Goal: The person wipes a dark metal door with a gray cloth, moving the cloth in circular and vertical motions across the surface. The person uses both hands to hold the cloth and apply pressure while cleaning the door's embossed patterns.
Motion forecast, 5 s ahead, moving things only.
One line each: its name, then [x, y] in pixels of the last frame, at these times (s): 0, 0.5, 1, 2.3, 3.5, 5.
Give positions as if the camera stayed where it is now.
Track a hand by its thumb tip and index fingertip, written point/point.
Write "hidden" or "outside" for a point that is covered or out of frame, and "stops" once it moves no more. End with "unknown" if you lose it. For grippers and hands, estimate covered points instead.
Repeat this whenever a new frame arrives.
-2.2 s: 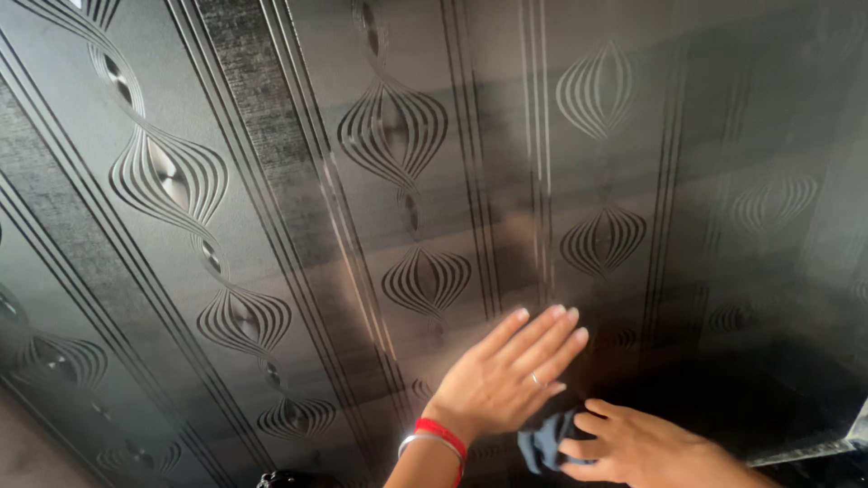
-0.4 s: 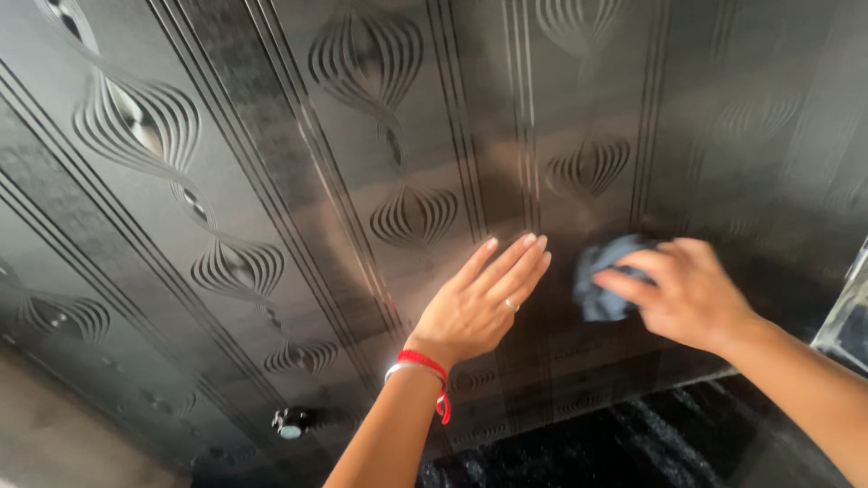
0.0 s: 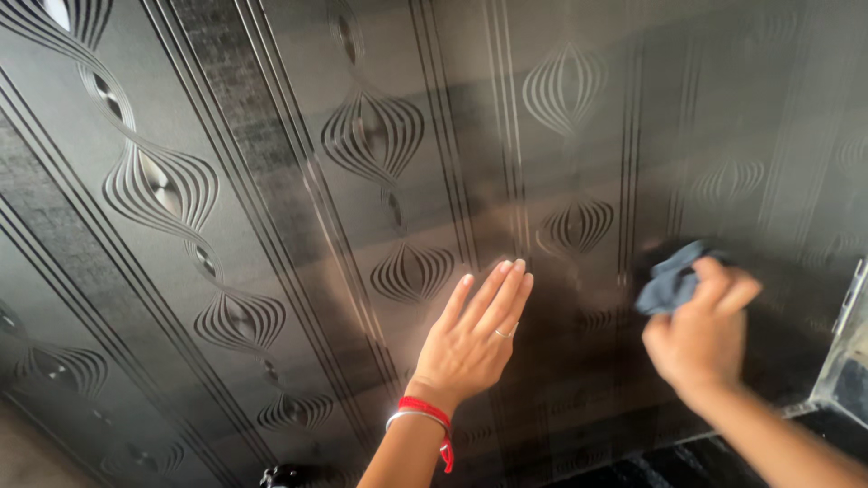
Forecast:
blue-gray cloth: [678, 281] [583, 252] [783, 282] [534, 165] [727, 145] [655, 60]
left hand: [503, 327]/[525, 276] [515, 295]/[523, 236] [530, 293]/[534, 236] [418, 148]/[358, 76] [406, 183]/[367, 116] [433, 140]/[379, 55]
right hand: [667, 312]/[701, 262] [595, 283]/[596, 232] [767, 278]/[844, 259] [537, 212]/[523, 136] [718, 161]/[744, 146] [626, 127]/[644, 50]

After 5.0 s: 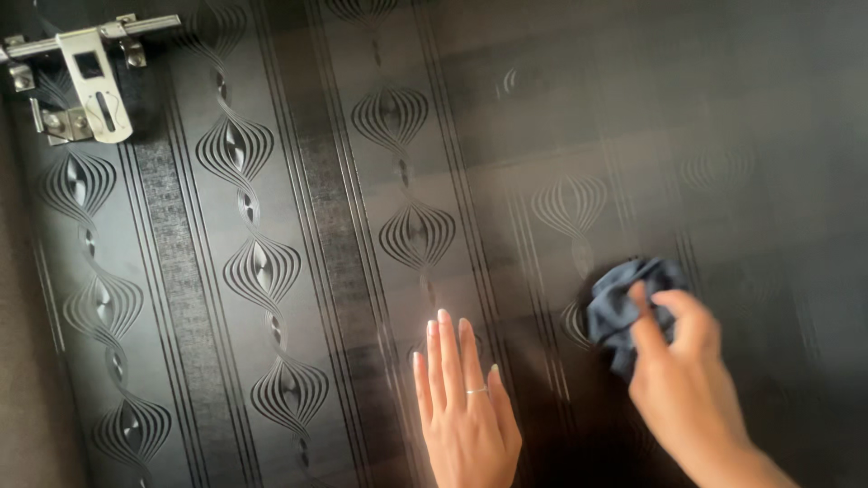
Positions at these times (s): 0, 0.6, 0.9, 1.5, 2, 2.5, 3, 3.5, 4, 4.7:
blue-gray cloth: [632, 309] [537, 365] [539, 321] [494, 327] [486, 329] [489, 323] [305, 394] [360, 383] [314, 440] [235, 472]
left hand: [493, 369]/[458, 324] [573, 410]/[531, 330] [563, 352]/[530, 278] [485, 338]/[477, 290] [523, 386]/[451, 302] [483, 368]/[478, 295] [357, 428]/[274, 376] [380, 433]/[334, 360] [360, 456]/[269, 423] [286, 459]/[198, 464]
right hand: [633, 352]/[621, 304] [574, 396]/[553, 343] [593, 353]/[581, 322] [615, 339]/[619, 275] [605, 364]/[603, 295] [619, 370]/[602, 302] [610, 383]/[598, 312] [599, 404]/[584, 333] [594, 412]/[575, 342] [599, 407]/[579, 343]

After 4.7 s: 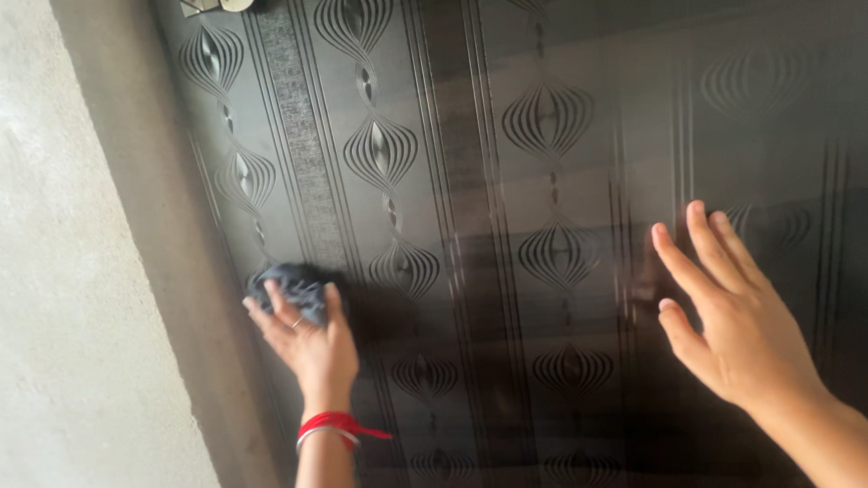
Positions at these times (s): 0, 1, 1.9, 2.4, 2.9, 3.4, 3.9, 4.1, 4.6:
blue-gray cloth: [296, 293] [296, 339] [313, 367] [343, 335] [347, 390] [383, 300] [370, 205] [444, 152] outside
left hand: [337, 291]/[266, 281] [331, 320]/[266, 339] [339, 348]/[284, 367] [385, 332]/[327, 324] [380, 374]/[325, 389] [422, 316]/[371, 286] [419, 207]/[347, 191] [494, 166]/[425, 115] outside
right hand: [660, 303]/[658, 230] [669, 303]/[665, 228] [660, 317]/[646, 244] [656, 331]/[637, 261] [661, 344]/[640, 276] [668, 340]/[642, 278] [665, 323]/[632, 266] [663, 305]/[641, 247] outside

